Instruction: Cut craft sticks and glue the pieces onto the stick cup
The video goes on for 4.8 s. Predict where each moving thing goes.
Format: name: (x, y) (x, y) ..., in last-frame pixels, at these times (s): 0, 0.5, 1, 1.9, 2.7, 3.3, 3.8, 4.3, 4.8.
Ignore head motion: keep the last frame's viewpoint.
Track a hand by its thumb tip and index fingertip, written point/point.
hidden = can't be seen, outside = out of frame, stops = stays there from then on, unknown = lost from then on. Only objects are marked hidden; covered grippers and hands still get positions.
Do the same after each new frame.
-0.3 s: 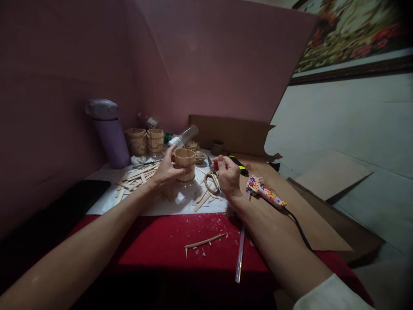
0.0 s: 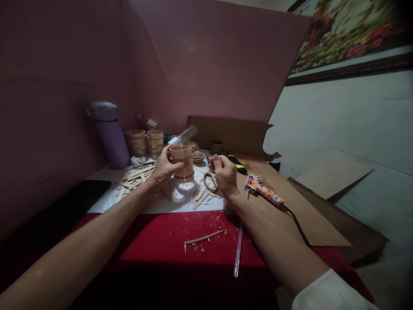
decorated craft stick cup: (182, 163) (187, 164) (185, 165) (183, 160) (191, 163) (183, 160) (190, 152) (193, 149) (187, 155)
left hand: (187, 163)/(175, 143) (191, 163)/(179, 143) (171, 146)/(172, 152) (190, 158)/(178, 147) (177, 143)/(190, 145) (179, 147)/(175, 148) (166, 136)/(168, 150) (168, 139)/(173, 152) (170, 139)/(180, 145)
right hand: (214, 153)/(209, 162) (211, 156)/(207, 163) (209, 159)/(207, 164) (185, 178)/(192, 158) (199, 173)/(188, 166) (197, 164)/(193, 163) (201, 158)/(192, 164) (203, 156)/(196, 160) (198, 169)/(197, 148)

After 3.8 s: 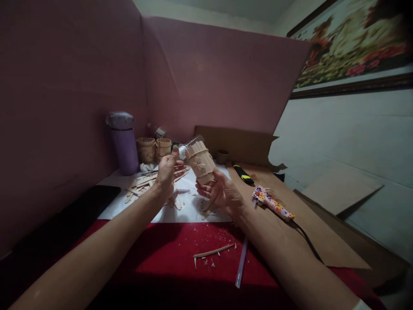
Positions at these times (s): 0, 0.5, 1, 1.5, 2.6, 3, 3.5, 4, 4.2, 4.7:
decorated craft stick cup: (201, 162) (204, 159) (198, 165) (199, 166) (199, 167) (202, 165) (199, 166) (195, 168) (195, 171) (187, 172)
left hand: (179, 146)/(179, 158) (182, 149)/(183, 161) (184, 149)/(191, 155) (185, 152)/(189, 149) (186, 152)/(192, 153) (186, 153)/(192, 149) (187, 156)/(188, 148) (183, 149)/(188, 147) (182, 151)/(190, 146) (187, 152)/(187, 155)
right hand: (212, 168)/(202, 173) (214, 167)/(206, 170) (209, 178)/(211, 158) (198, 184)/(214, 158) (199, 184)/(217, 154) (203, 179)/(224, 153) (198, 183)/(220, 154) (206, 175)/(202, 167) (210, 170)/(192, 176) (198, 182)/(198, 173)

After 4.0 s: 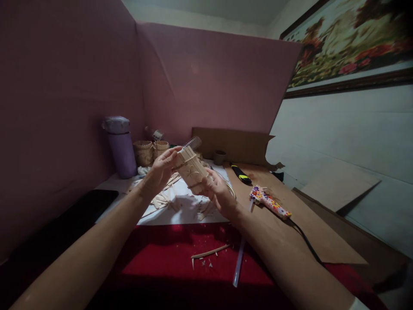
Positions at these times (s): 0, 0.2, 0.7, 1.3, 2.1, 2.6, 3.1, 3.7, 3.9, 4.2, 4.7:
decorated craft stick cup: (192, 170) (191, 173) (184, 173) (187, 172) stops
left hand: (178, 151)/(184, 149) (177, 153)/(185, 148) (183, 154)/(183, 157) (183, 152)/(184, 151) (195, 169)/(183, 152) (181, 156)/(175, 152) (179, 157)/(175, 165) unknown
right hand: (202, 176)/(199, 168) (206, 171)/(189, 177) (194, 183)/(195, 174) (197, 186)/(192, 177) (212, 169)/(211, 172) (216, 168)/(214, 172) (228, 164)/(226, 168) (232, 162)/(230, 165) (230, 164)/(227, 166) (228, 166)/(225, 168) (227, 166)/(224, 169)

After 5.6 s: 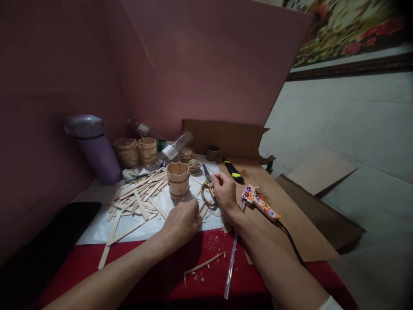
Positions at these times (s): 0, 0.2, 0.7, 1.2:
left hand: (194, 216)/(196, 216) (195, 216)/(198, 214) (196, 205)/(197, 203) (196, 206)/(198, 204)
right hand: (212, 174)/(210, 179) (212, 175)/(210, 180) (207, 188)/(210, 190) (214, 185)/(218, 179)

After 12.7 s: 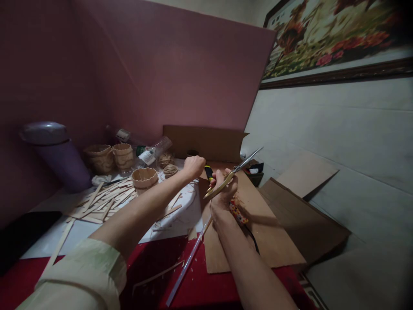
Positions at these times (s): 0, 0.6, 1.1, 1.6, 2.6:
left hand: (202, 167)/(203, 169) (195, 172)/(196, 172) (197, 180)/(195, 177) (193, 149)/(194, 147) (197, 142)/(194, 143)

